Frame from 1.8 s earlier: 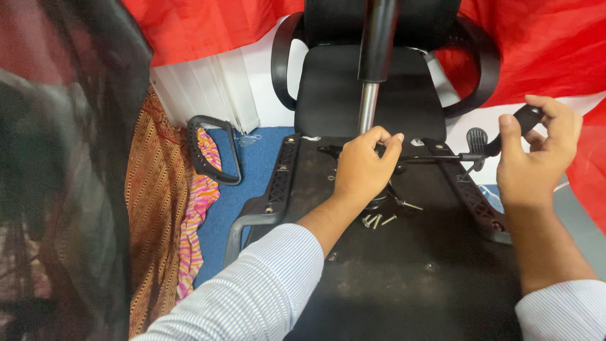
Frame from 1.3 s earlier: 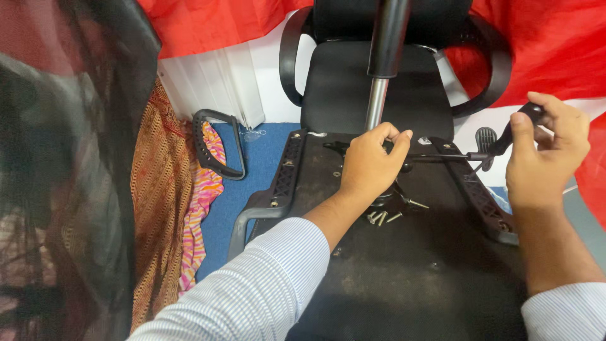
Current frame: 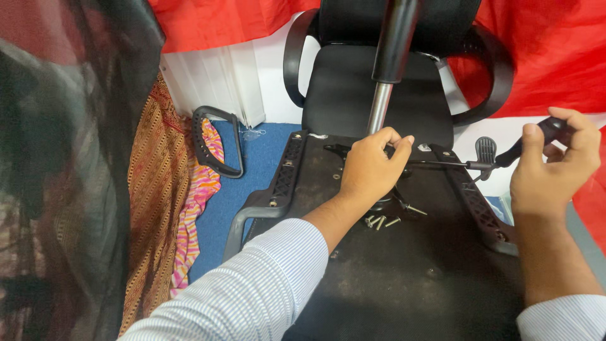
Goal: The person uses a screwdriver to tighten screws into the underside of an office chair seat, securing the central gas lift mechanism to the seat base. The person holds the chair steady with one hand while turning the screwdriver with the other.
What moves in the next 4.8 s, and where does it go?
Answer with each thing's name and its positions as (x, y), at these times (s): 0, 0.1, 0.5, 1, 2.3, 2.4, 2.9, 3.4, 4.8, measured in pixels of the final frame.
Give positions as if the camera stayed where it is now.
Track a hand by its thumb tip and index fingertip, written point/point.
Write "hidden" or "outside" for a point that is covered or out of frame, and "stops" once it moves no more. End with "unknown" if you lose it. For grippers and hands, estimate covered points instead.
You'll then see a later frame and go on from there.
right hand: (531, 127)/(553, 108) (543, 129)/(559, 106) (540, 128)/(552, 108) (542, 127)/(550, 104) (539, 126)/(544, 106) (531, 127)/(539, 109) (531, 129)/(543, 113) (522, 128)/(538, 114) (527, 126)/(537, 109)

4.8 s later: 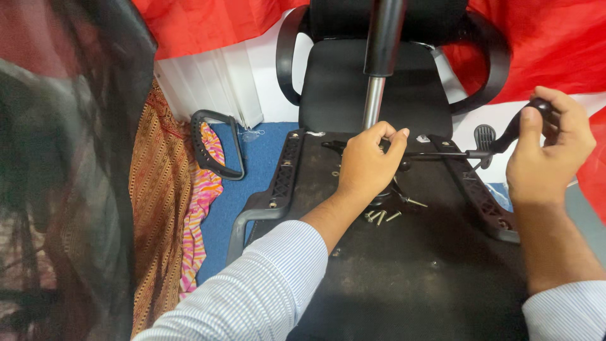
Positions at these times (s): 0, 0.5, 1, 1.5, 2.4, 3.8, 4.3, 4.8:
right hand: (527, 111)/(536, 93) (537, 108)/(539, 87) (547, 113)/(553, 91) (534, 113)/(546, 94) (524, 114)/(538, 95) (532, 114)/(544, 99) (527, 112)/(540, 96) (528, 114)/(535, 96)

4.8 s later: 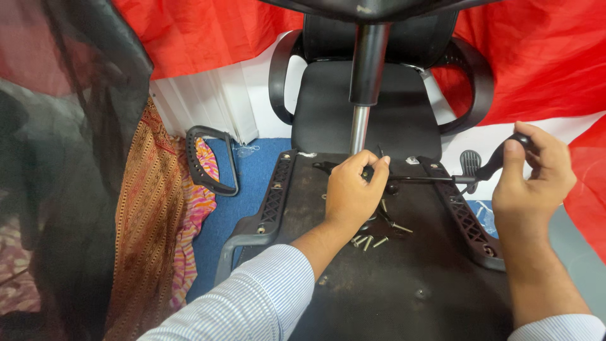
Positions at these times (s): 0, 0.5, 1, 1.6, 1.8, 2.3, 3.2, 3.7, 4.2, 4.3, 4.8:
right hand: (511, 143)/(517, 127) (507, 143)/(516, 124) (512, 146)/(517, 127) (512, 146)/(517, 128) (512, 142)/(521, 124) (522, 144)/(527, 123) (519, 147)/(524, 126) (513, 144)/(521, 127) (500, 149)/(516, 127) (493, 145)/(514, 124) (501, 145)/(517, 126)

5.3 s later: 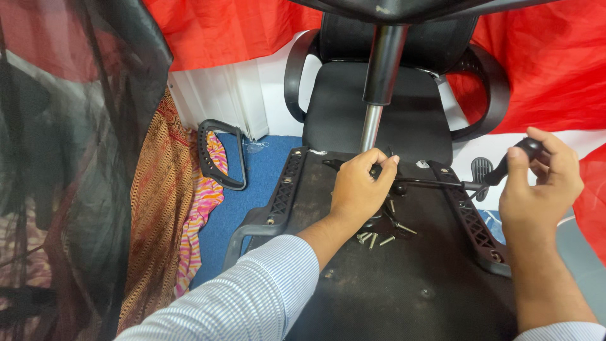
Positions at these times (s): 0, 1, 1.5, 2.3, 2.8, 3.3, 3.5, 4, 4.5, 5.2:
right hand: (515, 150)/(530, 130) (514, 150)/(531, 130) (510, 151)/(527, 132) (529, 150)/(534, 131) (528, 150)/(534, 129) (521, 149)/(529, 131) stops

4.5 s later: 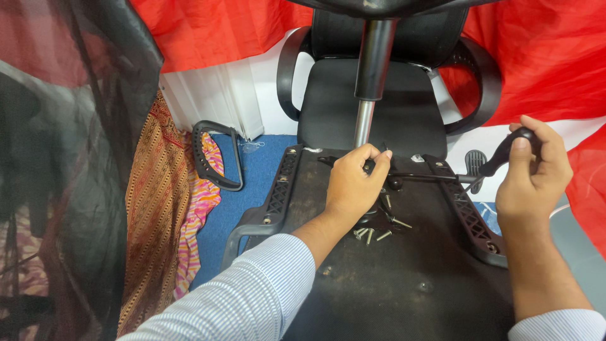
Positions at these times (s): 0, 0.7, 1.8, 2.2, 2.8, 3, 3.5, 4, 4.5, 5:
black-handled screwdriver: (497, 161) (498, 165) (530, 159) (476, 170) (489, 187) (483, 190) (498, 176) (456, 190) (515, 153) (507, 157)
right hand: (516, 142)/(522, 122) (515, 138)/(525, 124) (562, 147)/(580, 125) (457, 159)/(460, 150) (459, 199)/(487, 183) (451, 208)/(484, 184) (465, 181)/(496, 166) (452, 166)/(466, 143) (514, 149)/(557, 121) (502, 154)/(546, 119)

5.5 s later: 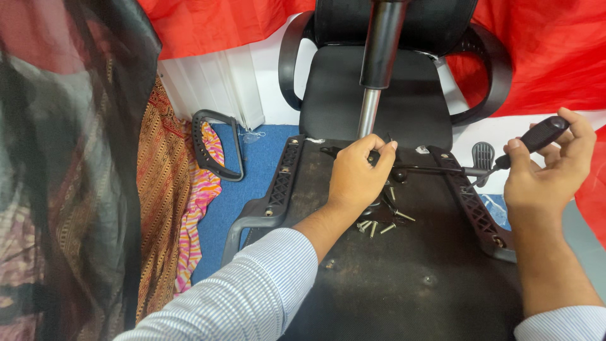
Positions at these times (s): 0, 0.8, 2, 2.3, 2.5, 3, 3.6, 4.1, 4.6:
black-handled screwdriver: (516, 153) (494, 149) (496, 146) (502, 134) (499, 146) (496, 149) (507, 139) (504, 145) (505, 151)
right hand: (511, 150)/(558, 117) (505, 124)/(518, 100) (510, 121)/(520, 97) (491, 125)/(510, 105) (511, 125)/(523, 102) (512, 130)/(521, 107) (500, 130)/(517, 112) (507, 127)/(522, 106) (528, 123)/(535, 102)

